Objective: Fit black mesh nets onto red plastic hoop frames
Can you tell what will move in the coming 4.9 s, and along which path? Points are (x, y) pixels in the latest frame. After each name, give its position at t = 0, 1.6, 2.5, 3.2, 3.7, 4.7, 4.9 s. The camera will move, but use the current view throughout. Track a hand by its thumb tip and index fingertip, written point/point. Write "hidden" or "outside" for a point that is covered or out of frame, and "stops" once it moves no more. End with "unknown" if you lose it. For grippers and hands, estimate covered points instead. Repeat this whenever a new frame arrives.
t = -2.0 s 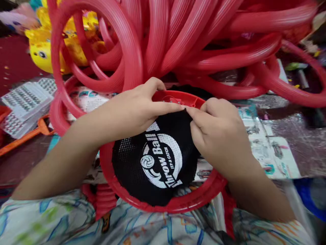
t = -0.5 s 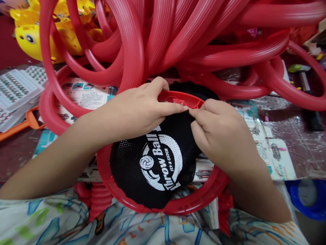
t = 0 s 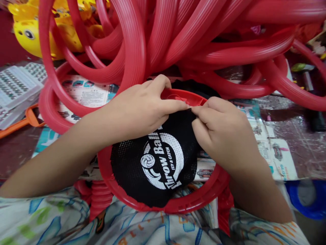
left hand: (171, 106)/(184, 102) (170, 105)/(186, 102) (145, 103)/(165, 75) (162, 98)/(160, 85) (161, 105)/(180, 102) (179, 95)/(173, 100) (181, 91)/(172, 98)
right hand: (198, 114)/(190, 120) (204, 110)/(193, 107) (162, 142)/(168, 142) (158, 153)/(175, 157) (191, 133)/(173, 129) (197, 126)/(183, 121) (196, 125)/(181, 117)

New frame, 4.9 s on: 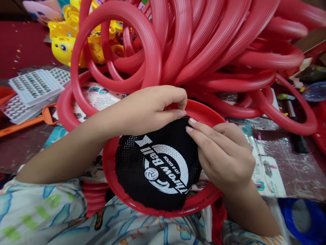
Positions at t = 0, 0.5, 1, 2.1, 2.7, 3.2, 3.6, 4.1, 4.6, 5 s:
red plastic hoop frame: (167, 158) (167, 158) (167, 158) (168, 156) (170, 157) (175, 156) (176, 157) (175, 156) (175, 157) (174, 154)
black mesh net with Throw Ball logo: (158, 163) (159, 162) (160, 163) (165, 161) (166, 162) (171, 161) (172, 161) (172, 161) (168, 160) (162, 158)
left hand: (186, 109)/(178, 113) (182, 111)/(179, 113) (182, 111)/(179, 114) (178, 112)/(179, 114) (179, 111)/(176, 115) (181, 112)/(177, 116) (181, 113)/(176, 116) (180, 113)/(175, 116) (177, 109)/(171, 113) (176, 107)/(166, 110)
right hand: (196, 138)/(184, 130) (202, 132)/(188, 127) (201, 130)/(184, 125) (217, 121)/(203, 124) (215, 126)/(199, 119) (219, 126)/(222, 103) (221, 125)/(223, 103) (225, 121)/(226, 104) (229, 124)/(227, 121) (192, 136)/(188, 140)

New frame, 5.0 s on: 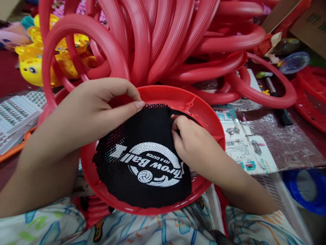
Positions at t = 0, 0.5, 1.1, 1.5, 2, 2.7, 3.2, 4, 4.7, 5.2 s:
red plastic hoop frame: (153, 150) (151, 152) (147, 155) (155, 157) (156, 157) (155, 155) (155, 156) (154, 154) (156, 155) (157, 154)
black mesh net with Throw Ball logo: (145, 156) (142, 158) (142, 160) (149, 162) (152, 162) (153, 159) (153, 159) (152, 158) (154, 159) (155, 158)
left hand: (145, 104)/(139, 109) (131, 110)/(127, 113) (148, 111)/(151, 94) (157, 116)/(159, 112) (155, 111)/(153, 112) (156, 105)/(152, 109) (155, 107)/(153, 111) (153, 109)/(151, 113) stops
right hand: (174, 130)/(172, 134) (168, 140)/(162, 134) (179, 135)/(158, 121) (178, 134)/(158, 120) (181, 125)/(180, 94) (189, 115)/(187, 93) (190, 113)/(186, 97) (190, 114)/(172, 111) (194, 112)/(185, 98) (196, 113)/(192, 97)

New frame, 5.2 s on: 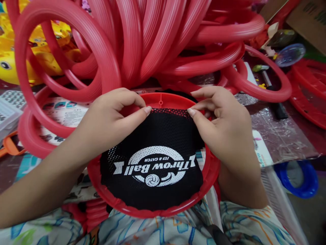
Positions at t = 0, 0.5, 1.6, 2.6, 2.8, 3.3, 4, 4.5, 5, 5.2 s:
black mesh net with Throw Ball logo: (152, 159) (152, 159) (156, 159) (156, 163) (154, 162) (155, 162) (154, 162) (157, 163) (159, 162) (160, 161)
left hand: (148, 106)/(144, 112) (147, 104)/(144, 109) (146, 109)/(121, 108) (156, 110)/(152, 115) (150, 105)/(147, 115) (151, 108)/(150, 116) (149, 108)/(149, 115) (162, 106)/(160, 105) (164, 112)/(161, 114) (164, 111)/(161, 115)
right hand: (194, 109)/(189, 93) (195, 106)/(190, 94) (172, 123)/(161, 106) (182, 112)/(180, 93) (183, 114)/(183, 95) (184, 115)/(185, 96) (187, 109)/(187, 93) (181, 111)/(176, 96) (190, 113)/(191, 89) (191, 113)/(192, 90)

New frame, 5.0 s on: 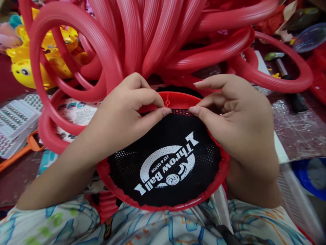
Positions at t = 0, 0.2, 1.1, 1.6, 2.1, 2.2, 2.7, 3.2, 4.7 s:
red plastic hoop frame: (163, 151) (163, 150) (157, 140) (156, 143) (158, 149) (157, 156) (155, 158) (158, 158) (153, 153)
black mesh net with Throw Ball logo: (163, 157) (163, 156) (157, 146) (156, 147) (163, 154) (162, 159) (158, 163) (160, 163) (156, 159)
left hand: (166, 107)/(164, 110) (166, 106)/(164, 110) (145, 85)/(139, 93) (149, 88)/(145, 95) (144, 97)/(141, 84) (141, 103)/(144, 82) (171, 109)/(168, 110) (170, 101)/(161, 108) (159, 105)/(160, 108)
right hand: (194, 108)/(193, 82) (194, 107)/(194, 82) (195, 112)/(193, 118) (192, 112)/(187, 111) (196, 99)/(199, 82) (192, 102)/(194, 83) (180, 109)/(184, 86) (182, 108)/(184, 85) (182, 104)/(184, 112)

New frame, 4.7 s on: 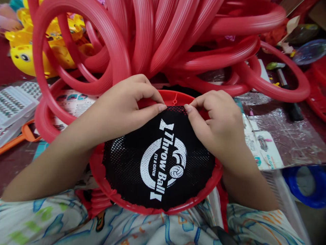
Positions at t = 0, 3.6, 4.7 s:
red plastic hoop frame: (156, 152) (184, 169) (183, 152)
black mesh net with Throw Ball logo: (158, 158) (203, 178) hidden
ribbed red plastic ring: hidden (234, 166) (199, 155)
left hand: (166, 105)/(165, 108) outside/(187, 180) outside/(202, 164)

